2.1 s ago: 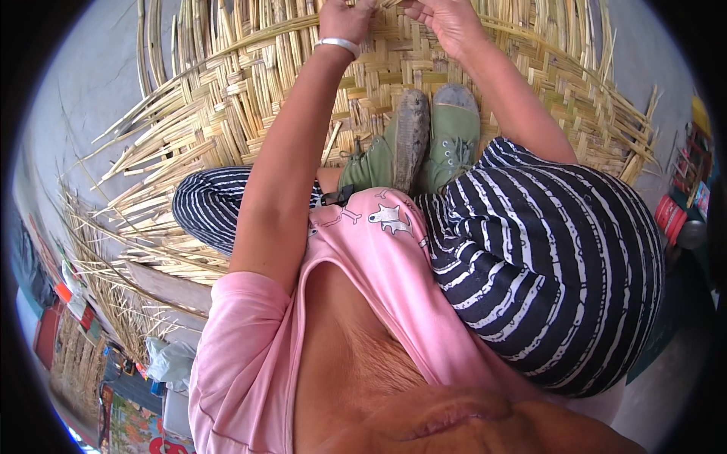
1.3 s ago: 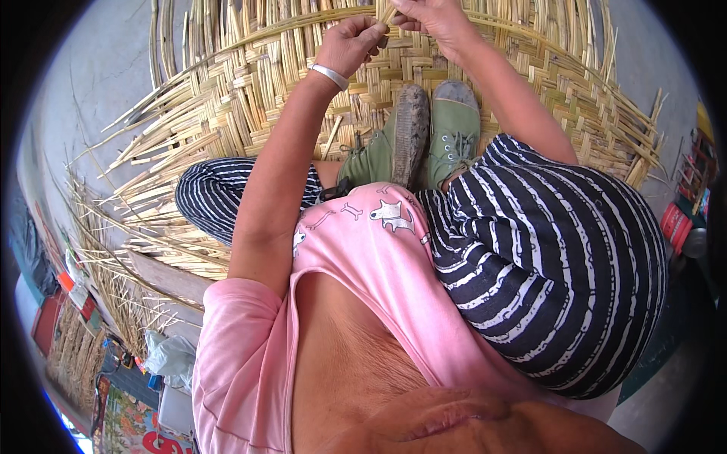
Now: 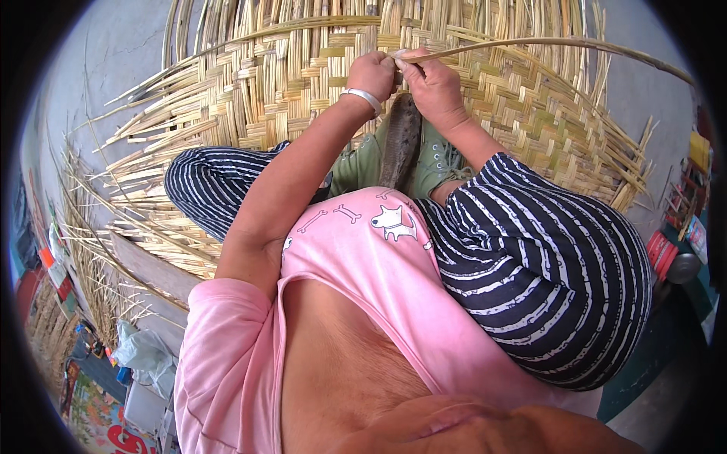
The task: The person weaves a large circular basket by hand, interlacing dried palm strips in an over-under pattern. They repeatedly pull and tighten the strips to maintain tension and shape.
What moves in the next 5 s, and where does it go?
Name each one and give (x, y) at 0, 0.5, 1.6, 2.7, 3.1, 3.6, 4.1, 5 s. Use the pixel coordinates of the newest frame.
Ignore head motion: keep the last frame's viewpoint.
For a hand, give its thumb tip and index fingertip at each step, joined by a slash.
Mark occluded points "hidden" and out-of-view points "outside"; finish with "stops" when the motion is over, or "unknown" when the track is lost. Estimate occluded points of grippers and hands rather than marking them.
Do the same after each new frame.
long dried palm strip: (545, 41) (578, 131) (416, 9) (263, 33) (259, 35) stops
small palm strip scrap: hidden (396, 86) (360, 106) (355, 110) (354, 110) (354, 108) (325, 77) (263, 50)
left hand: (391, 58)/(397, 69) (393, 51)/(401, 63) (356, 106)/(366, 99) (356, 99)/(362, 95) (356, 98)/(362, 94) (357, 98)/(362, 93) (316, 75)/(321, 66) (249, 38)/(256, 34)
right hand: (401, 61)/(401, 55) (406, 58)/(405, 54) (404, 21)/(403, 19) (393, 22)/(400, 22) (386, 24)/(399, 23) (388, 34)/(395, 31) (391, 24)/(397, 23) (391, 27)/(400, 26)

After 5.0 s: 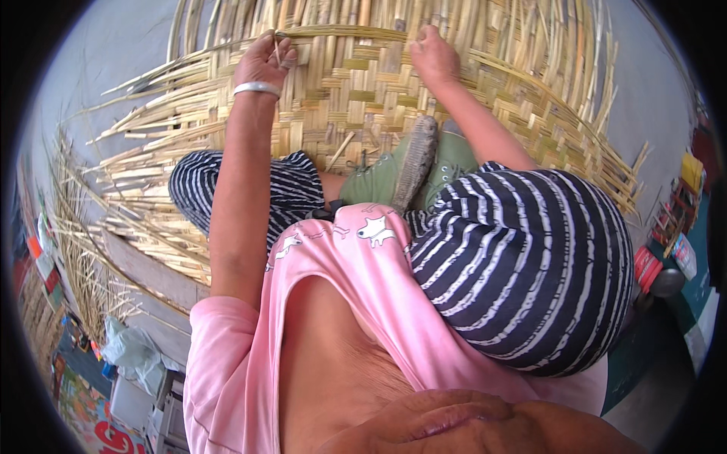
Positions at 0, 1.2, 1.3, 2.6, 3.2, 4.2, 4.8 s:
long dried palm strip: (270, 35) (396, 12) (396, 13) (399, 7) (354, 0) (213, 37) (189, 33)
left hand: (264, 37)/(270, 34) (329, 8)/(316, 10) (330, 6)/(318, 7) outside/(380, 4) outside (296, 21)/(295, 20) (252, 20)/(255, 17)
right hand: (411, 42)/(420, 40) (392, 34)/(401, 32) (395, 33)/(404, 34) (393, 27)/(401, 27) (391, 30)/(391, 18) (406, 56)/(382, 41) (310, 29)/(312, 20)

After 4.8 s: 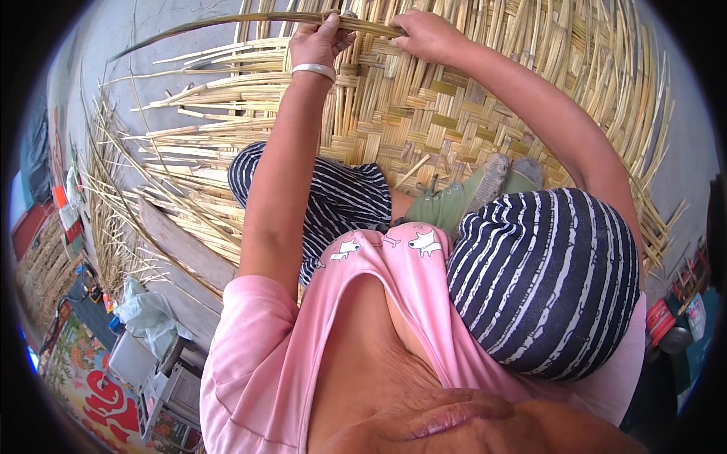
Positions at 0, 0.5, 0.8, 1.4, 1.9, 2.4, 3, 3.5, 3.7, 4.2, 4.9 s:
long dried palm strip: (261, 17) (406, 15) (408, 17) (415, 17) (348, 25) (279, 32) (356, 16) (358, 14) (349, 17) (336, 9) (251, 28)
left hand: (334, 16)/(336, 13) (390, 13)/(386, 1) (392, 13)/(386, 6) (392, 12)/(391, 11) (343, 17)/(344, 10) (289, 37)/(287, 30) (298, 14)/(306, 2) (343, 9)/(338, 14) (336, 12)/(338, 15) (321, 9)/(331, 10) (306, 24)/(306, 19)
right hand: (393, 37)/(395, 27) (405, 37)/(417, 40) (406, 40)/(416, 44) (414, 38)/(415, 40) (400, 36)/(399, 32) (391, 33)/(387, 32) (345, 29)/(352, 28) (359, 22)/(362, 20) (360, 20)/(362, 17) (361, 23)/(359, 19) (362, 36)/(356, 28)

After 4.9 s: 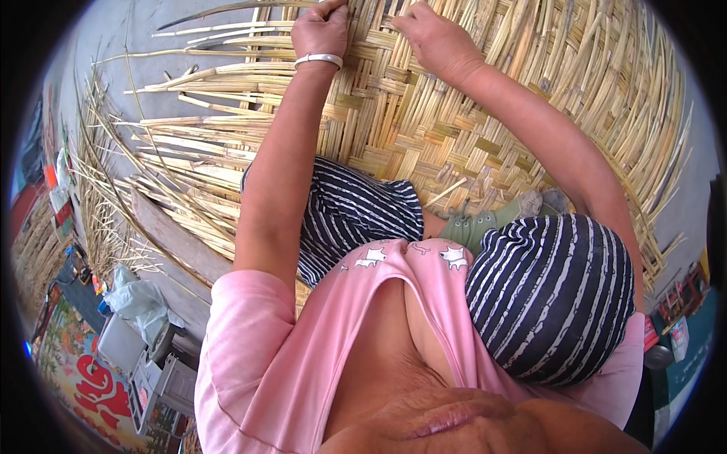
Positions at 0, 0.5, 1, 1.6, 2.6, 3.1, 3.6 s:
long dried palm strip: (273, 3) (264, 18) (277, 20) (277, 20) hidden hidden hidden
long dried palm strip: (623, 175) (623, 175) (623, 175) (623, 175) (623, 175) (635, 167) (642, 172)
left hand: (342, 7)/(342, 2) (340, 35)/(334, 17) (366, 50)/(329, 37) (353, 41)/(312, 24) (461, 106)/(446, 59) (463, 90)/(445, 63) (589, 134)/(593, 113)
right hand: (411, 33)/(404, 23) (416, 59)/(394, 36) (451, 107)/(432, 86) (534, 172)/(533, 152) (635, 254)/(635, 238) (637, 160)/(621, 147) (656, 180)/(656, 178)

